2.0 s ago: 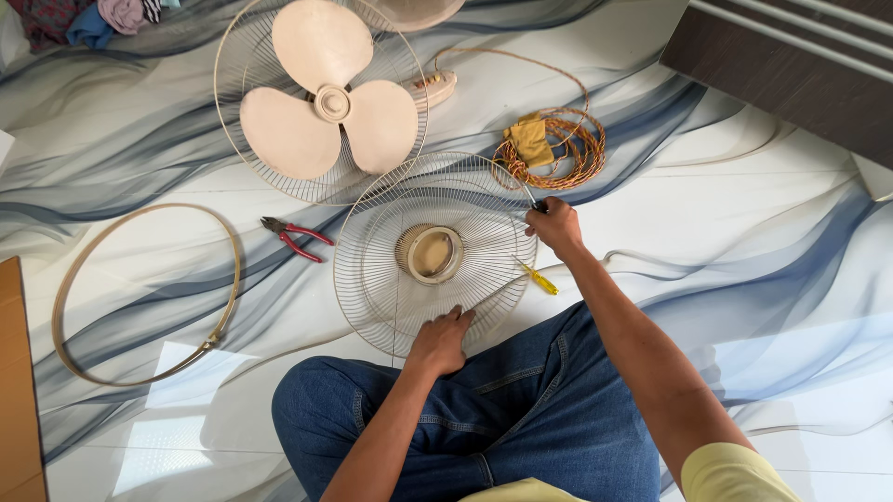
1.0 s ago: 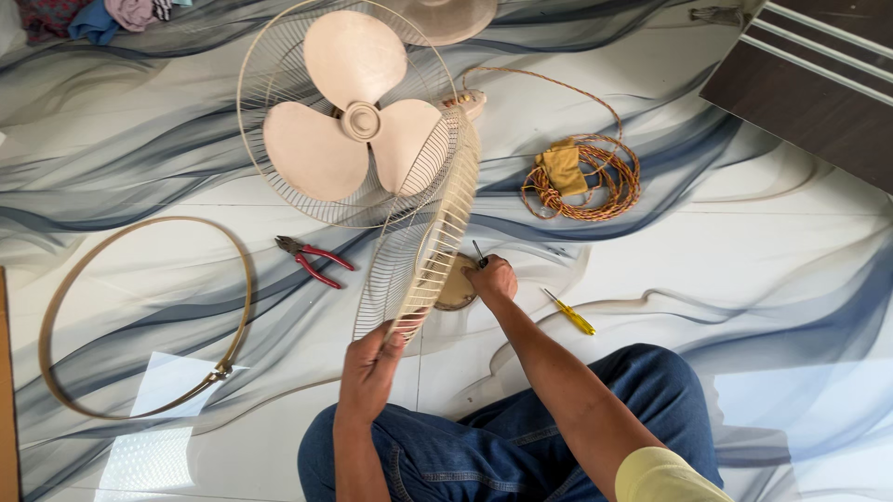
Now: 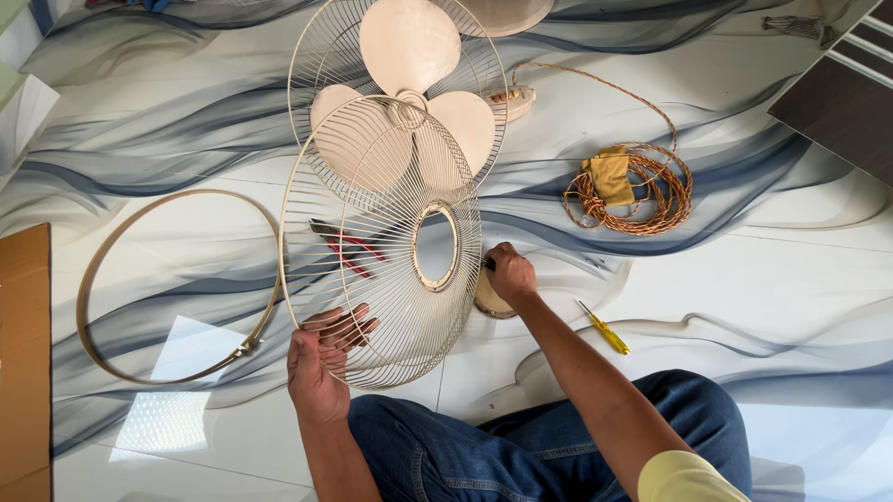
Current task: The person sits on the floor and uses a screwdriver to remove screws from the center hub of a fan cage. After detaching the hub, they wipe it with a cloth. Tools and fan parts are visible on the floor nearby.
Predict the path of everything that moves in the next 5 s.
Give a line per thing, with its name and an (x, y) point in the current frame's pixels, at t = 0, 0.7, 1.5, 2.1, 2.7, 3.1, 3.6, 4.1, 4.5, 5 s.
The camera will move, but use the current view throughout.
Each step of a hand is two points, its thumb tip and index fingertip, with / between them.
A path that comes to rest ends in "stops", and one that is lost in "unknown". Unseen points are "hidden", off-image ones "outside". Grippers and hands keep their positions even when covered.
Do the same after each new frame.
round wire front fan grille: (386, 241) (413, 262) (441, 250) (476, 285) (487, 294) (499, 297) stops
round tan hub cap: (493, 294) (531, 302) (592, 248) (542, 265) (524, 271) (527, 262) (525, 242) (513, 255) (489, 247) (468, 221)
black-handled screwdriver: (490, 262) (562, 291) (667, 259) (608, 280) (592, 288) (578, 311) (580, 306) (572, 291) (572, 295) (552, 273)
left hand: (297, 336)/(336, 313) (302, 321)/(329, 307) (323, 263)/(347, 258) (373, 259)/(389, 262) (396, 264)/(388, 274) (462, 252)/(496, 272) (491, 262)/(510, 258) (499, 254)/(491, 240) (480, 249)/(475, 237) (456, 228)/(452, 218)
right hand: (489, 269)/(489, 261) (555, 293)/(568, 291) (634, 253)/(641, 257) (590, 266)/(586, 260) (571, 275)/(574, 270) (568, 299)/(569, 295) (562, 285)/(571, 290) (558, 270)/(563, 270) (566, 268)/(562, 269) (545, 279)/(550, 267)

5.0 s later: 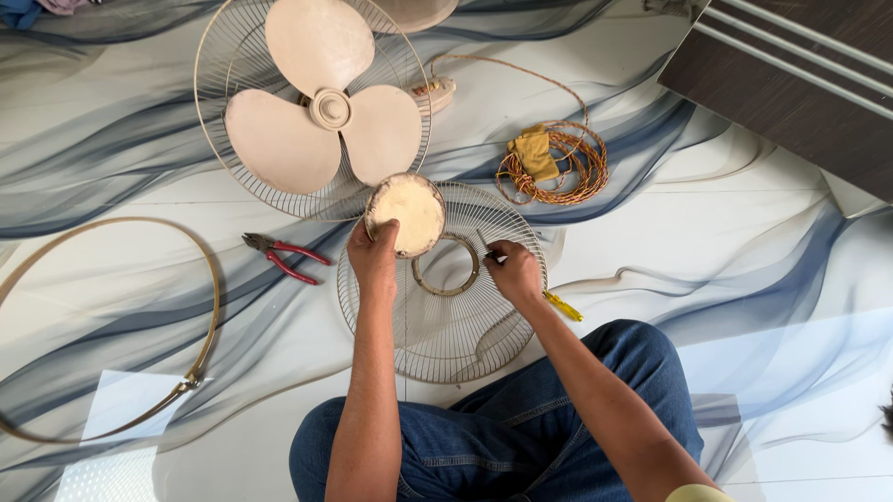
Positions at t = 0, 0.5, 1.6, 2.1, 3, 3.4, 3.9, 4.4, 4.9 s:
round tan hub cap: (406, 215) (404, 213) (396, 218) (396, 227) (446, 238) (523, 263) (613, 217) (572, 235) (579, 252)
mustard yellow cloth: (533, 153) (533, 153) (533, 153) (531, 162) (625, 277) (660, 315) (735, 275) (684, 260) (636, 223)
left hand: (394, 222)/(388, 213) (392, 220)/(387, 209) (383, 227)/(377, 220) (385, 234)/(380, 229) (432, 248)/(424, 229) (510, 270)/(499, 248) (601, 235)/(580, 204) (567, 246)/(557, 222) (578, 264)/(582, 234)
right hand: (487, 262)/(491, 249) (481, 267)/(492, 248) (529, 205)/(533, 203) (543, 177)/(558, 172) (651, 260)/(639, 251) (670, 302)/(670, 291) (749, 257)/(740, 245) (698, 256)/(693, 248) (592, 253)/(591, 226)

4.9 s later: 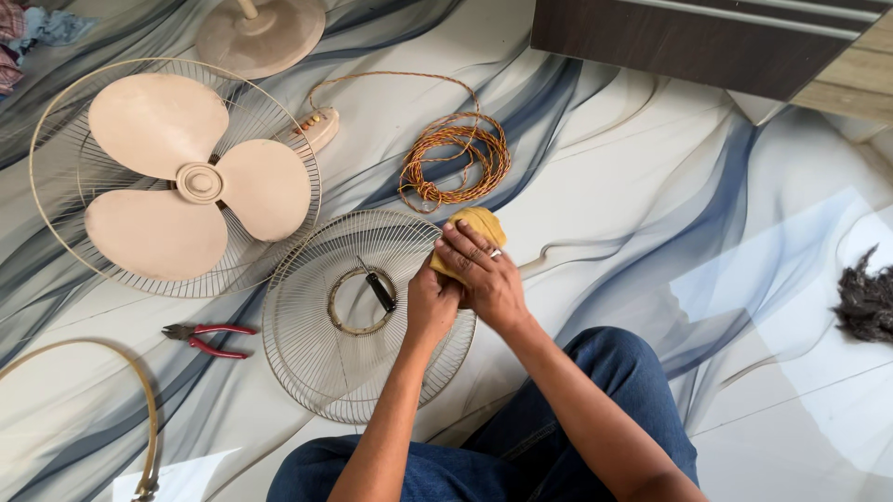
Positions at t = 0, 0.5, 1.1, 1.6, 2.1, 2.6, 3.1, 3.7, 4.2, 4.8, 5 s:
round tan hub cap: (455, 265) (454, 264) (455, 261) (465, 245) (453, 255) (455, 253) (424, 241) (329, 265) (335, 276) (335, 258) (332, 263)
mustard yellow cloth: (473, 233) (524, 239) (498, 234) (451, 263) (455, 265) (444, 273) (407, 259) (360, 207) (334, 226) (349, 252) (342, 213)
left hand: (456, 277)/(454, 245) (445, 271)/(433, 242) (446, 269)/(436, 238) (451, 276)/(449, 246) (446, 276)/(443, 250) (442, 279)/(440, 247) (410, 277)/(411, 241) (324, 284)/(299, 261) (336, 281)/(307, 255) (343, 275)/(314, 243) (329, 279)/(326, 262)
right hand: (461, 265)/(445, 242) (539, 226)/(541, 216) (496, 239)/(495, 216) (461, 272)/(454, 251) (458, 270)/(456, 248) (459, 279)/(445, 257) (415, 271)/(393, 253) (378, 208)/(358, 194) (354, 249)/(326, 237) (364, 230)/(355, 225) (356, 247)/(339, 243)

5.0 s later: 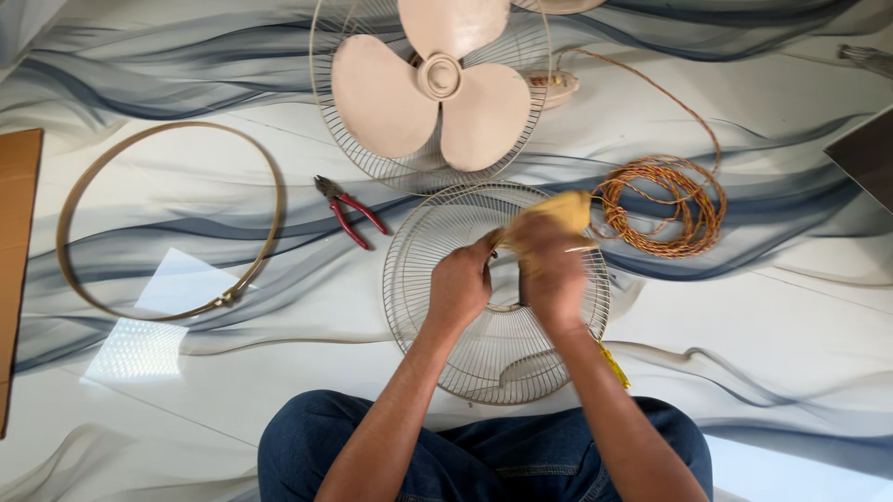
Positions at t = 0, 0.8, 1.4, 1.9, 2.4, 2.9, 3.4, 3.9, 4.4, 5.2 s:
round tan hub cap: (500, 247) (491, 241) (497, 257) (498, 261) (492, 254) (489, 254) (495, 251) (508, 255) (502, 261) (542, 285)
mustard yellow cloth: (555, 218) (543, 245) (567, 228) (530, 251) (542, 254) (515, 234) (541, 248) (556, 239) (521, 242) (569, 263)
left hand: (485, 259)/(495, 242) (484, 250)/(478, 221) (481, 257)/(484, 236) (486, 261)/(484, 236) (479, 253)/(477, 227) (479, 252)/(480, 227) (477, 248)/(476, 224) (493, 256)/(492, 238) (504, 264)/(506, 234) (541, 287)/(551, 255)
right hand: (534, 252)/(526, 239) (551, 238)/(544, 222) (575, 231)/(585, 206) (544, 247)/(533, 229) (554, 242)/(548, 222) (525, 252)/(521, 221) (548, 249)/(542, 242) (549, 239)/(544, 228) (543, 260)/(528, 222) (579, 282)/(577, 248)

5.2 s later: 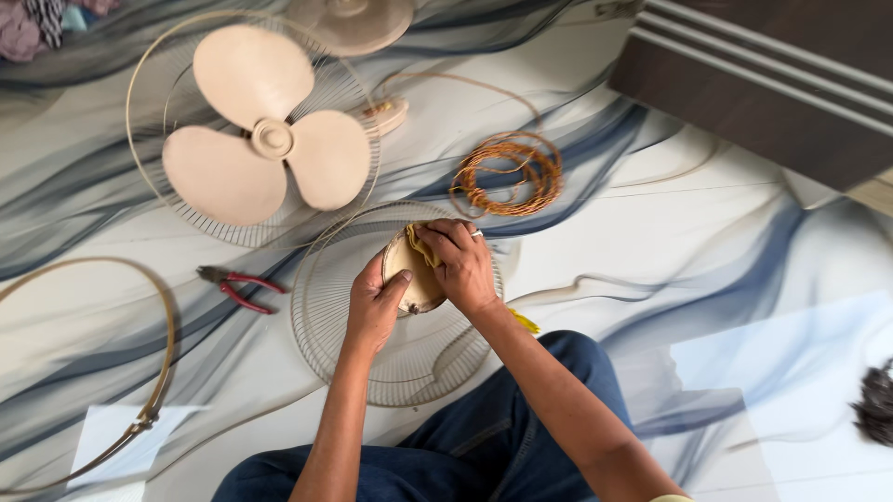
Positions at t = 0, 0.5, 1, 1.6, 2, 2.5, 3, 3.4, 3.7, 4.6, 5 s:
round tan hub cap: (410, 271) (557, 235) (543, 231) (550, 237) (542, 239) (547, 240) (545, 245) (551, 250) (551, 259) (543, 290) (537, 294)
mustard yellow cloth: (421, 243) (633, 217) (588, 246) (597, 264) (564, 272) (581, 248) (580, 273) (588, 253) (589, 246) (559, 253) (557, 257)
left hand: (408, 272)/(407, 243) (543, 240)/(545, 212) (529, 237)/(533, 207) (536, 244)/(536, 218) (532, 245)/(533, 221) (533, 246)/(537, 222) (534, 249)/(536, 223) (537, 254)/(539, 227) (540, 265)/(541, 235) (535, 280)/(547, 249) (523, 275)/(534, 249)
right hand: (439, 255)/(420, 227) (636, 210)/(652, 188) (609, 233)/(603, 208) (606, 257)/(593, 240) (583, 260)/(575, 233) (589, 254)/(585, 226) (587, 265)/(586, 245) (591, 265)/(594, 240) (588, 258)/(595, 233) (562, 275)/(556, 250) (544, 279)/(542, 253)

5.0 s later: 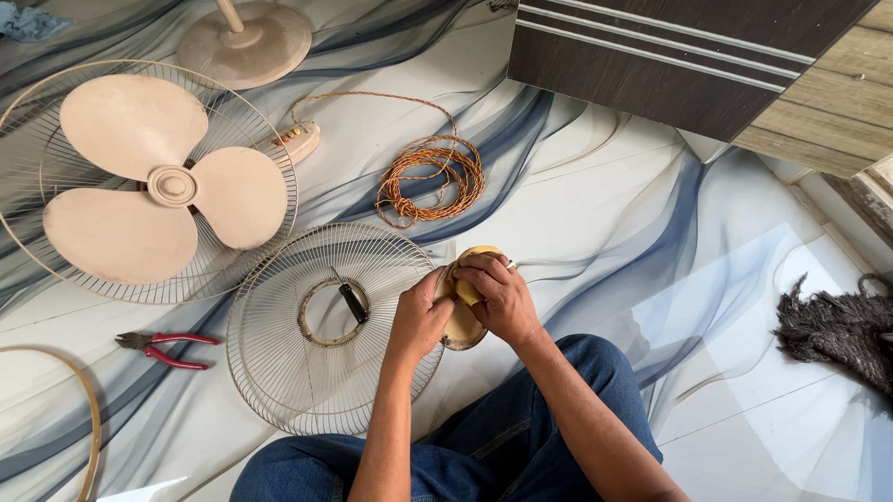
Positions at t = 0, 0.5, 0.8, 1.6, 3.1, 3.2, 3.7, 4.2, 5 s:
round tan hub cap: (462, 314) (468, 293) (456, 287) (452, 296) (452, 280) (454, 280) (460, 307) (461, 284) (449, 309)
mustard yellow cloth: (473, 273) (487, 276) (512, 242) (460, 269) (502, 272) (509, 255) (466, 277) (449, 295) (455, 282)
left hand: (444, 298)/(450, 268) (465, 302)/(465, 266) (450, 289)/(442, 260) (447, 294)/(442, 262) (440, 286)/(433, 257) (440, 286)/(434, 257) (449, 300)/(450, 266) (447, 302)/(449, 265) (442, 319)/(441, 272)
right hand: (465, 297)/(457, 273) (489, 262)/(495, 255) (506, 253)/(510, 235) (465, 280)/(463, 262) (503, 255)/(509, 246) (503, 253)/(509, 241) (470, 279)/(461, 261) (459, 294)/(451, 273) (448, 288)/(453, 275)

